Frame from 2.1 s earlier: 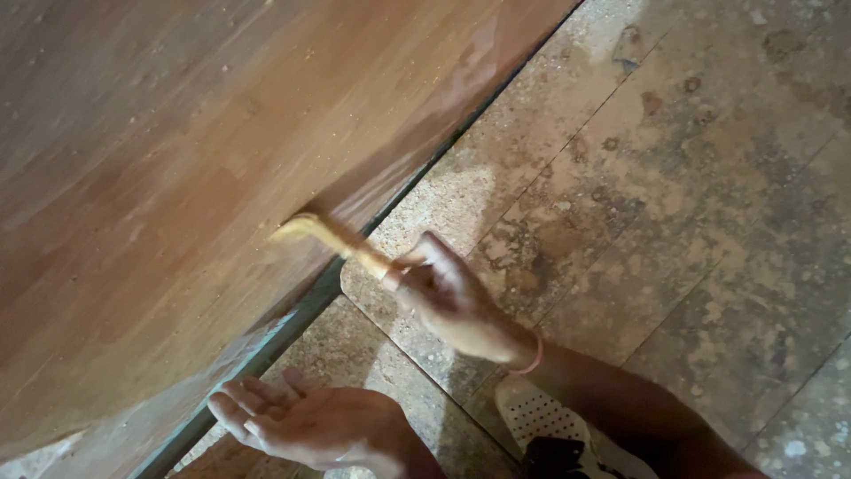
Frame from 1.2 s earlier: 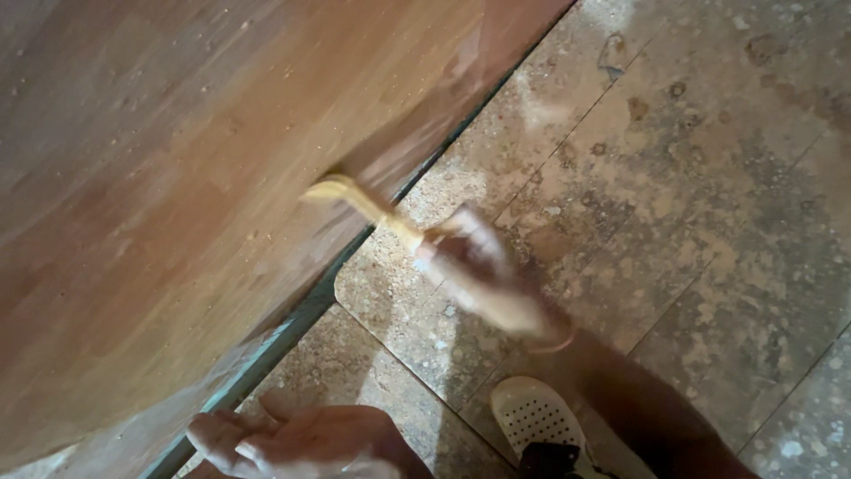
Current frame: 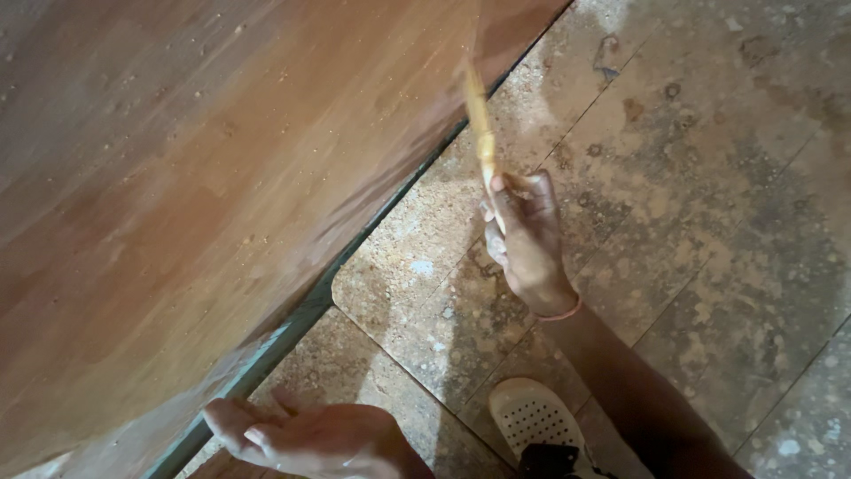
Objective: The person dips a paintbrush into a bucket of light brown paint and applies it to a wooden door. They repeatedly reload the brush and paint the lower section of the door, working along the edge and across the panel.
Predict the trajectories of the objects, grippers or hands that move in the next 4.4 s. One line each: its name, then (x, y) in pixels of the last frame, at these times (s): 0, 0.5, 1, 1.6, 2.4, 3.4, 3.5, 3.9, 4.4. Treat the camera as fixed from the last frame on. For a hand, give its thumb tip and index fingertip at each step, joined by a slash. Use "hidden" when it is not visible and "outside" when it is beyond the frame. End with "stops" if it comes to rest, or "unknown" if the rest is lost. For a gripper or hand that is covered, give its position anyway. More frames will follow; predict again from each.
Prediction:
paint-covered flat paintbrush: (485, 146) (337, 318) (389, 236) (418, 223) (395, 242) (414, 232) (450, 218) (352, 301) (449, 205)
left hand: (241, 438)/(214, 408) (263, 445)/(220, 412) (261, 446)/(221, 411) (256, 442)/(213, 408) (261, 447)/(222, 406) (255, 446)/(225, 402) (257, 446)/(226, 402) (252, 443)/(224, 404) (239, 438)/(220, 403)
right hand: (495, 192)/(492, 195) (377, 332)/(377, 318) (409, 280)/(409, 274) (427, 266)/(425, 265) (410, 272)/(413, 275) (426, 258)/(427, 263) (450, 240)/(447, 249) (386, 313)/(389, 305) (448, 240)/(449, 242)

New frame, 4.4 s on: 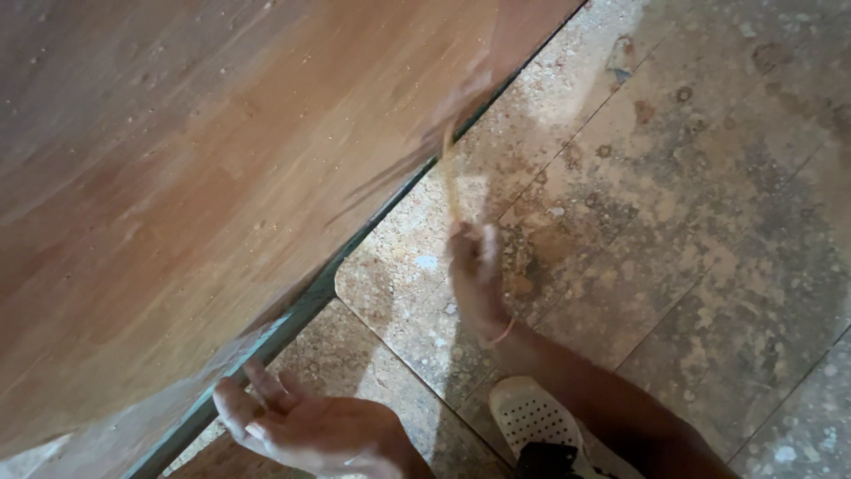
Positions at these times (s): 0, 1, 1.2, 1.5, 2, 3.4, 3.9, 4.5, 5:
paint-covered flat paintbrush: (452, 196) (406, 227) (433, 178) (466, 131) (524, 113) (457, 168) (407, 235) (342, 315) (373, 341)
left hand: (236, 426)/(218, 391) (229, 437)/(207, 400) (228, 431)/(209, 399) (234, 431)/(217, 392) (239, 430)/(221, 391) (256, 424)/(229, 383) (253, 428)/(227, 387) outside/(195, 468) outside
right hand: (451, 231)/(452, 232) (444, 237)/(445, 238) (476, 208)/(480, 213) (496, 182)/(498, 189) (539, 156)/(537, 166) (476, 193)/(469, 204) (432, 253)/(435, 254) (373, 332)/(378, 329) (388, 354)/(385, 346)

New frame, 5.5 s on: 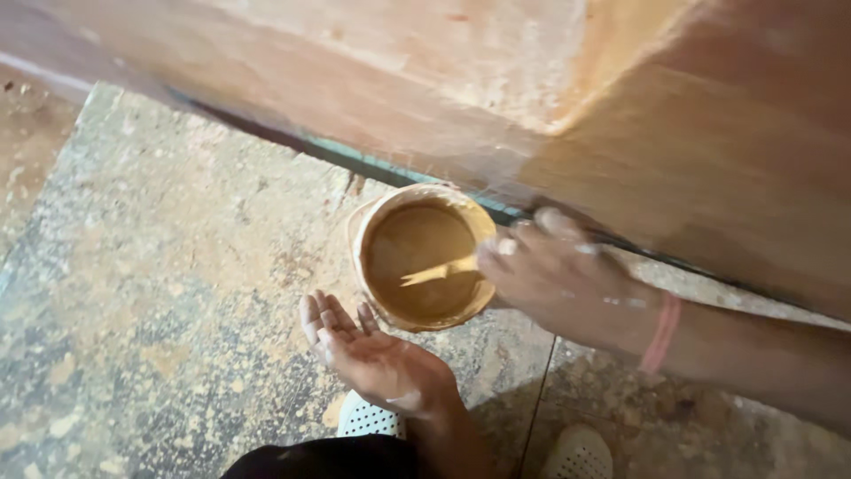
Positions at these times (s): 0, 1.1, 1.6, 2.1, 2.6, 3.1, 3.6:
paint-covered flat paintbrush: (461, 265) (451, 257) (499, 236) (525, 237) (550, 237) (540, 244) (536, 250)
left hand: (328, 349)/(306, 307) (320, 357)/(311, 318) (379, 372)/(312, 328) (348, 365)/(310, 321) (331, 354)/(317, 309) (334, 356)/(318, 313) (332, 361)/(316, 318)
right hand: (515, 271)/(497, 246) (484, 215)/(478, 218) (574, 247)/(541, 218) (624, 259)/(570, 224) (640, 268)/(608, 226) (596, 258)/(576, 247) (585, 260)/(566, 239)

